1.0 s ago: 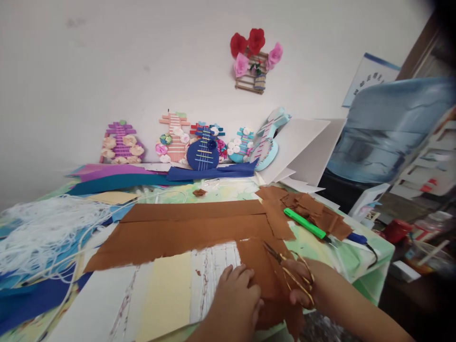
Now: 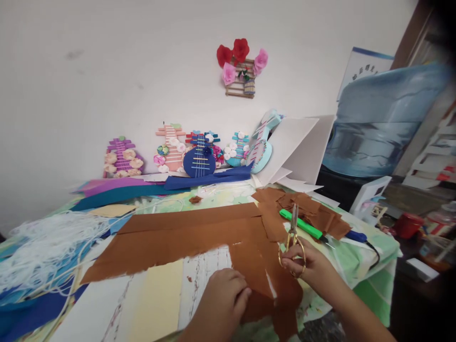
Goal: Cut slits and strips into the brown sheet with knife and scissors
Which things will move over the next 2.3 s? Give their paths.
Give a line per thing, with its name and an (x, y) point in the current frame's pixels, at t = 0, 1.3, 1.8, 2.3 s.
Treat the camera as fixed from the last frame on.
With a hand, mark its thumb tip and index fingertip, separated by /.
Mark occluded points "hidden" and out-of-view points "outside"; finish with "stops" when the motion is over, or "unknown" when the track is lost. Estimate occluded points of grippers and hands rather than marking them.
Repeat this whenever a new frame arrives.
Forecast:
gold-handled scissors: (293, 239) (293, 266) (287, 268) (284, 272)
wide brown cut strip: (251, 276) (248, 261) (252, 270) (252, 271)
left hand: (245, 290)/(251, 296) (238, 274)/(241, 282) (248, 295)/(254, 299) (248, 299)/(254, 302)
right hand: (284, 261)/(289, 266) (300, 289)/(294, 266) (297, 278)/(296, 272) (294, 291)/(290, 287)

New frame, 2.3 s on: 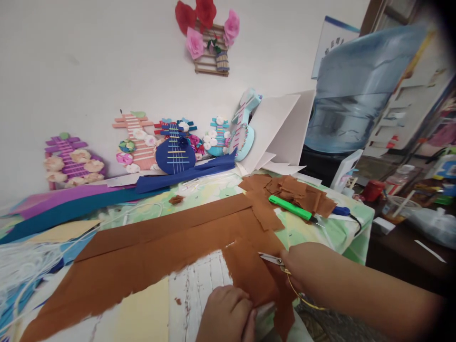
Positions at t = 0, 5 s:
gold-handled scissors: (282, 265) (259, 232)
left hand: (248, 306)/(255, 307) (235, 305)/(245, 303)
right hand: (294, 284)/(290, 280) (269, 232)/(263, 230)

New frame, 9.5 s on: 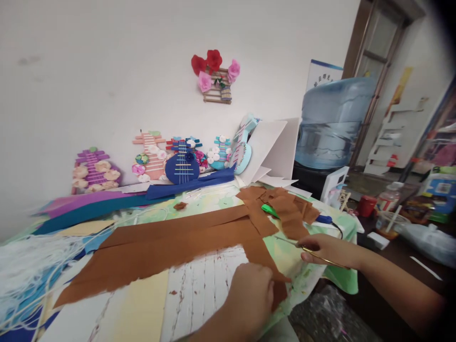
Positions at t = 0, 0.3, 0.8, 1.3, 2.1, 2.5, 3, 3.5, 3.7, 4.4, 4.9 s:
gold-handled scissors: (308, 250) (316, 256) (309, 266) (299, 263) (303, 263) (299, 255) (254, 242) (247, 242) (245, 237) (256, 203) (303, 253)
left hand: (270, 280)/(271, 290) (254, 233)/(253, 233) (259, 235)/(255, 233) (270, 266)/(260, 251) (252, 227)/(247, 233) (242, 218)/(240, 214) (226, 212)/(225, 208) (220, 226)/(219, 218) (221, 229)/(220, 220) (228, 230)/(225, 229) (261, 244)/(255, 240)
right hand: (300, 255)/(297, 251) (313, 263)/(303, 247) (310, 277)/(301, 259) (301, 276)/(294, 258) (301, 272)/(296, 253) (297, 262)/(295, 254) (257, 248)/(255, 243) (254, 243)/(250, 242) (251, 240)/(248, 238) (252, 209)/(256, 208) (294, 263)/(300, 255)

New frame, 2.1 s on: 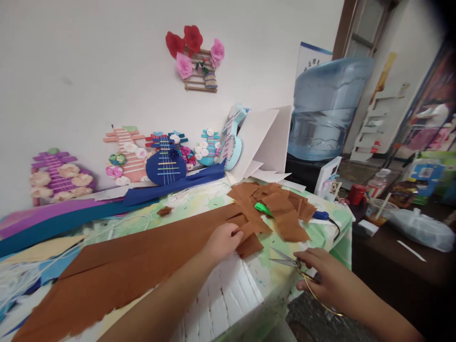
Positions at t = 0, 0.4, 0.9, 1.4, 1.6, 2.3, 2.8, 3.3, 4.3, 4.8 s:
gold-handled scissors: (302, 270) (298, 262) (247, 251) (240, 250) (238, 244) (248, 206) (301, 260) (283, 244) (275, 251) (290, 258)
left hand: (244, 232)/(239, 239) (233, 222)/(232, 217) (216, 215)/(215, 210) (210, 231)/(208, 222) (211, 235)/(209, 225) (218, 237)/(215, 236) (255, 251)/(249, 247) (240, 230)/(238, 226) (237, 231)/(233, 224) (227, 224)/(225, 219)
right hand: (300, 281)/(293, 258) (295, 271)/(293, 261) (251, 256)/(249, 251) (248, 251)/(243, 250) (245, 247)/(240, 246) (244, 213)/(248, 211) (293, 273)/(298, 263) (288, 255)/(289, 252) (280, 260)/(273, 250) (292, 268)/(282, 253)

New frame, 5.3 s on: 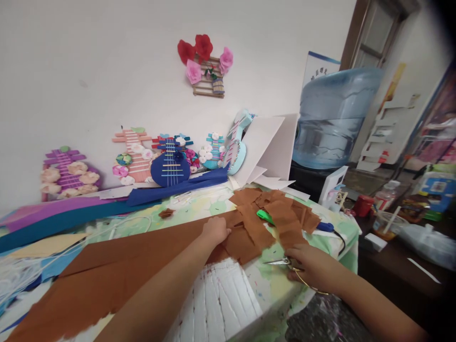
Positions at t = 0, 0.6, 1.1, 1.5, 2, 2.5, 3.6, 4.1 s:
gold-handled scissors: (291, 266) (294, 260) (292, 257) (290, 255) (281, 249) (277, 251) (279, 251) (273, 254)
large brown sheet: (146, 260) (151, 257) (158, 261) (157, 266) stops
narrow brown cut strip: hidden hidden (267, 295) (267, 305) (266, 307) stops
left hand: (228, 229)/(226, 224) (235, 245)/(233, 251) (295, 339)/outside outside outside outside outside outside

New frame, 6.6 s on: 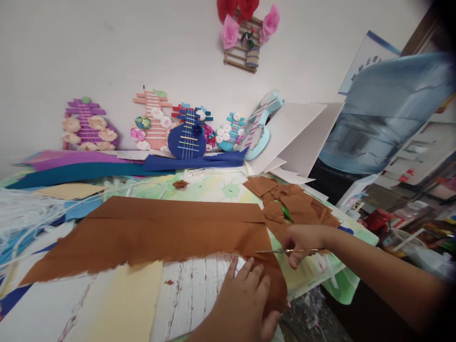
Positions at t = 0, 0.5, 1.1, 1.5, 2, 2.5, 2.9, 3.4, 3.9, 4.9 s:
gold-handled scissors: (286, 251) (290, 252) (283, 251) (282, 254) (283, 256) (281, 255) (287, 251) (273, 230) (250, 230) (294, 270)
narrow brown cut strip: (275, 284) (277, 287) (277, 286) (277, 287) (277, 288) (278, 286) (271, 276) (271, 281) (270, 281) (270, 293)
left hand: (281, 317)/(272, 278) (280, 324)/(274, 284) (282, 324)/(275, 286) (284, 325)/(276, 285) (283, 327)/(276, 288) (283, 329)/(274, 292) (283, 330)/(275, 290) (283, 331)/(276, 291) outside/(281, 302) outside/(280, 312)
right hand: (290, 270)/(296, 262) (288, 262)/(299, 269) (283, 263)/(291, 271) (286, 273)/(292, 267) (285, 273)/(294, 269) (282, 277)/(292, 269) (287, 267)/(295, 265) (269, 243)/(276, 238) (247, 246)/(255, 233) (284, 272)/(292, 275)

